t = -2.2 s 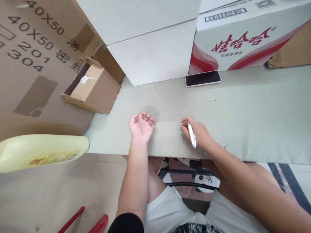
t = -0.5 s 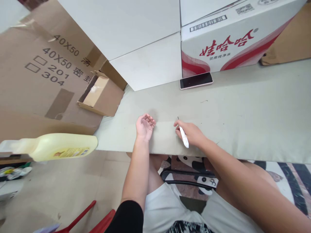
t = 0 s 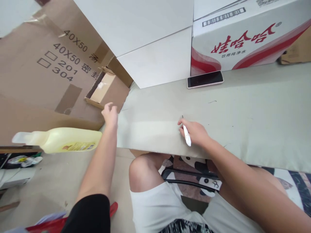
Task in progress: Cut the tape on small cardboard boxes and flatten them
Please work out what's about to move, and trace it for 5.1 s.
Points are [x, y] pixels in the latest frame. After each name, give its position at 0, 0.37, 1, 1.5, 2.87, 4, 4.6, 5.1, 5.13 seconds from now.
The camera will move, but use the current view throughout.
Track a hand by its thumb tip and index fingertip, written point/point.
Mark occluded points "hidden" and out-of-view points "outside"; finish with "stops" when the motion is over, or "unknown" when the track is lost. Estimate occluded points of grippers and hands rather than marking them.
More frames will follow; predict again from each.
small brown cardboard box: [109, 90] [109, 92] [135, 109] [200, 116] [211, 118] [215, 114] [210, 108] [208, 110] [208, 110]
white utility knife: [187, 133] [187, 133] [203, 124] [273, 126] outside outside [295, 119] [281, 119] [281, 119]
left hand: [116, 107]/[112, 105] [101, 94]/[98, 97] [101, 117]/[104, 114] [164, 105]/[166, 108] [167, 113]/[173, 114] [174, 134]/[180, 129] [183, 119]/[171, 106] [187, 121]/[184, 108] [188, 122]/[185, 109]
right hand: [181, 130]/[178, 127] [182, 129]/[178, 126] [193, 119]/[191, 115] [260, 110]/[249, 100] [269, 108]/[278, 103] [279, 110]/[284, 97] [260, 105]/[288, 102] [255, 103]/[261, 100] [254, 104]/[260, 100]

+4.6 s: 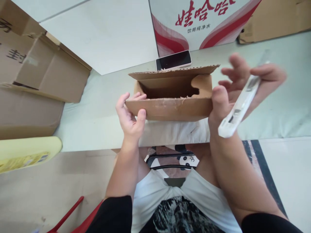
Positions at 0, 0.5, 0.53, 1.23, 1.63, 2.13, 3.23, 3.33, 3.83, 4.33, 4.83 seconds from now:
small brown cardboard box: [173, 96] [174, 98] [173, 98] [159, 88] [157, 86] [171, 101] [183, 116] stops
white utility knife: [243, 102] [233, 103] [233, 103] [223, 100] [232, 101] [222, 108] [241, 112] [242, 113] [238, 117] [235, 122] [235, 122]
left hand: [145, 112]/[129, 97] [151, 113]/[147, 99] [152, 114]/[148, 99] [126, 108]/[127, 95] [131, 106]/[141, 107] unknown
right hand: [214, 89]/[239, 83] [212, 87]/[217, 83] [211, 88]/[216, 83] [201, 90]/[210, 86] [211, 92]/[213, 85] [197, 100]/[198, 93] [203, 89]/[197, 87] [199, 93]/[194, 91] [194, 108]/[196, 109] [189, 109]/[190, 109] [188, 108]/[189, 109]

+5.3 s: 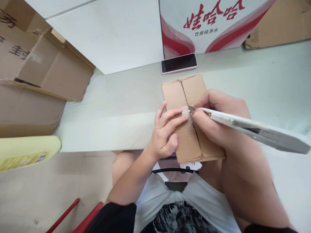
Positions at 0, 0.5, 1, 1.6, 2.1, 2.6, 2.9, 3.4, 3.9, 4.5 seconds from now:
white utility knife: [251, 129] [250, 129] [250, 128] [248, 126] [246, 125] [246, 125] [246, 125] [246, 125] [244, 124] [243, 122]
right hand: [197, 113]/[197, 114] [199, 114]/[198, 114] [200, 114]/[198, 115] [201, 114]/[199, 114] [201, 114]/[200, 114] [202, 114]/[201, 115] [202, 113]/[201, 115] [202, 114]/[202, 115] stops

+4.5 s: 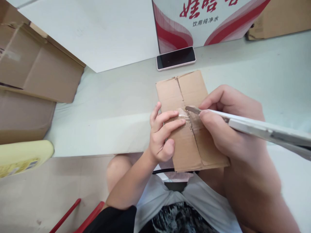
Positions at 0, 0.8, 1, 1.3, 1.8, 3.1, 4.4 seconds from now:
small brown cardboard box: [190, 121] [190, 124] [190, 124] [189, 126] [189, 125] [165, 99] [160, 98]
white utility knife: [253, 128] [269, 138] [273, 138] [260, 137] [254, 137] [235, 113] [201, 113]
left hand: [172, 139]/[185, 123] [171, 141]/[184, 123] [171, 141]/[184, 123] [171, 142]/[183, 124] [170, 141]/[183, 123] [131, 109]/[138, 104] [126, 107]/[132, 98]
right hand: [203, 114]/[204, 117] [202, 115]/[203, 116] [201, 115]/[202, 116] [197, 116]/[199, 116] [193, 103]/[196, 107] [210, 88]/[214, 86] [188, 102]/[187, 100]

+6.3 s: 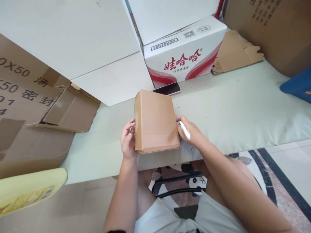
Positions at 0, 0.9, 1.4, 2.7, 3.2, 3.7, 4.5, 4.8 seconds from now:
white utility knife: [184, 129] [183, 132] [181, 134] stops
right hand: [176, 127]/[175, 123] [176, 129]/[175, 125] [175, 134]/[174, 127] stops

